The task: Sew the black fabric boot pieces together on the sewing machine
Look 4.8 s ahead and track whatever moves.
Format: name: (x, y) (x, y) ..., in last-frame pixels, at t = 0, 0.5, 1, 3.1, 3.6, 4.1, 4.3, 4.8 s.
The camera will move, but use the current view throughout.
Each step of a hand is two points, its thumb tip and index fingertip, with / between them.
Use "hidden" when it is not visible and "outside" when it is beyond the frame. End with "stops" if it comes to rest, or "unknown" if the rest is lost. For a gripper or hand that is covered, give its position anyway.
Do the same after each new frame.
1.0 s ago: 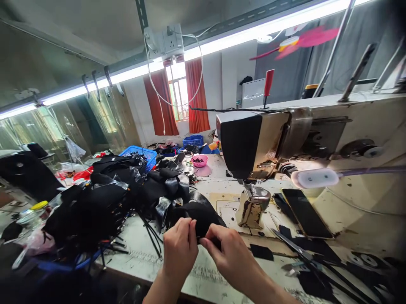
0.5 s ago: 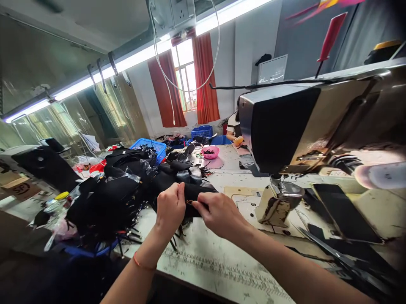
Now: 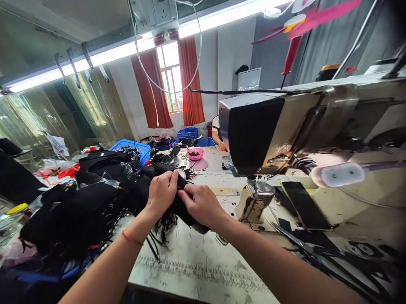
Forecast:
black fabric boot piece: (184, 203) (199, 190) (203, 202) hidden hidden hidden hidden hidden
black fabric boot piece: hidden hidden hidden (218, 223) (199, 206) (228, 260) (229, 269) (238, 278)
small black fabric tab: hidden hidden hidden hidden hidden (307, 230) (245, 258) (234, 245)
left hand: (177, 172)/(173, 187) (201, 168)/(197, 180) (202, 162)/(194, 172) unknown
right hand: (181, 194)/(189, 204) (199, 189)/(204, 196) (206, 184)/(205, 187) (247, 223)/(245, 212) (379, 248)/(383, 244) (317, 244)/(306, 242) (255, 284)/(253, 282) (239, 259)/(242, 259)

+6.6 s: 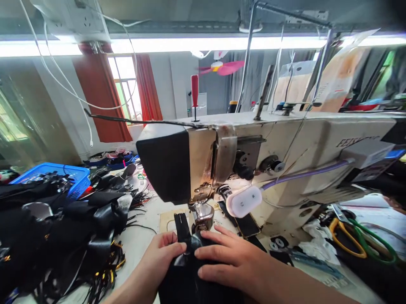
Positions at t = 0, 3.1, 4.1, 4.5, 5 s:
black fabric boot piece: (189, 270) (211, 246) (199, 246) (193, 245) (205, 246)
left hand: (192, 246)/(189, 249) (198, 209)/(198, 211) (196, 209)/(197, 212) (197, 209)/(192, 215) (195, 208)/(196, 213)
right hand: (232, 290)/(196, 279) (213, 234)/(197, 219) (219, 223)/(212, 221) (213, 226)/(203, 219) (215, 231)/(208, 222)

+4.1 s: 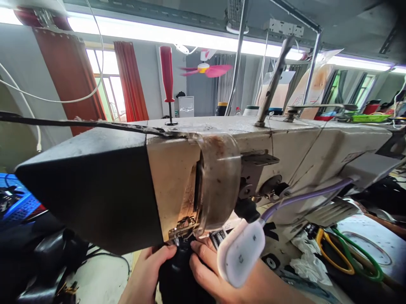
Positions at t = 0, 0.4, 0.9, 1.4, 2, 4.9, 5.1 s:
black fabric boot piece: (181, 277) (173, 276) (188, 274) (190, 276) (189, 263) (150, 272) (162, 277)
left hand: (175, 241)/(177, 244) (176, 241)/(170, 250) (174, 240)/(175, 244) (173, 242)/(168, 266) (164, 244)/(160, 250) (165, 294)/(166, 236) outside/(161, 235)
right hand: (204, 267)/(195, 261) (195, 271)/(183, 258) (199, 269)/(191, 255) (197, 284)/(188, 251) (195, 277)/(188, 246) (239, 277)/(225, 266) outside

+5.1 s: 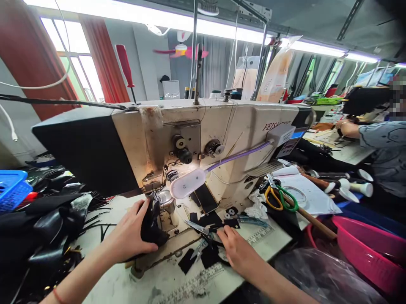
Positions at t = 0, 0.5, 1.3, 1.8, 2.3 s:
black fabric boot piece: (149, 226) (126, 260) (118, 287) (144, 294) outside
large black-handled scissors: (211, 239) (198, 281) outside (206, 253) (201, 265)
left hand: (154, 242)/(147, 200) (138, 256)/(113, 226) (146, 269)/(128, 235) outside/(136, 259) outside
right hand: (233, 249)/(219, 239) (198, 302)/(193, 273) outside (212, 258)/(207, 242) (146, 290)/(151, 280)

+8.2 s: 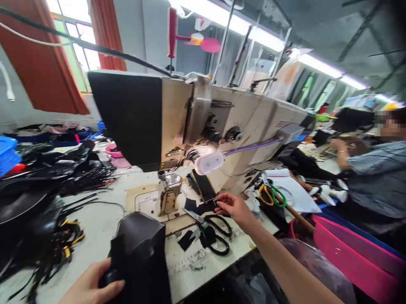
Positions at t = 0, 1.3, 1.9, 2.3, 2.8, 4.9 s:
black fabric boot piece: (140, 263) (152, 283) (157, 283) (161, 280) (162, 270) (171, 194)
small black fabric tab: (211, 205) (140, 246) (147, 239) (149, 235) (149, 227) hidden
left hand: (133, 279)/(135, 272) (139, 266)/(140, 270) (149, 261)/(142, 269) (151, 253)/(146, 264) (154, 243)/(148, 254) (166, 178)/(165, 183)
right hand: (212, 201)/(216, 201) (152, 260)/(150, 252) (156, 254)/(156, 246) (158, 249)/(158, 243) (161, 242)/(159, 229) unknown

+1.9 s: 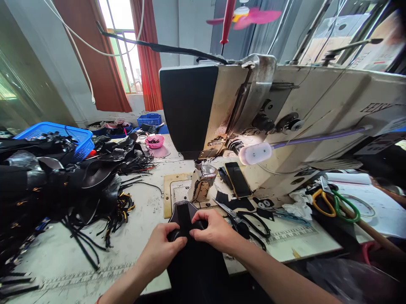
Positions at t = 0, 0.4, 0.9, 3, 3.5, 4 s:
black fabric boot piece: (193, 258) (197, 256) (199, 248) (205, 184) (215, 184) (220, 185)
small black fabric tab: (184, 220) (185, 217) (186, 210) hidden hidden hidden
left hand: (186, 238)/(180, 243) (188, 231)/(184, 240) (192, 224)/(185, 232) (201, 169)/(199, 174) (203, 166)/(202, 169) (204, 166)/(203, 168)
right hand: (192, 234)/(191, 228) (194, 230)/(193, 226) (197, 225)/(195, 214) unknown

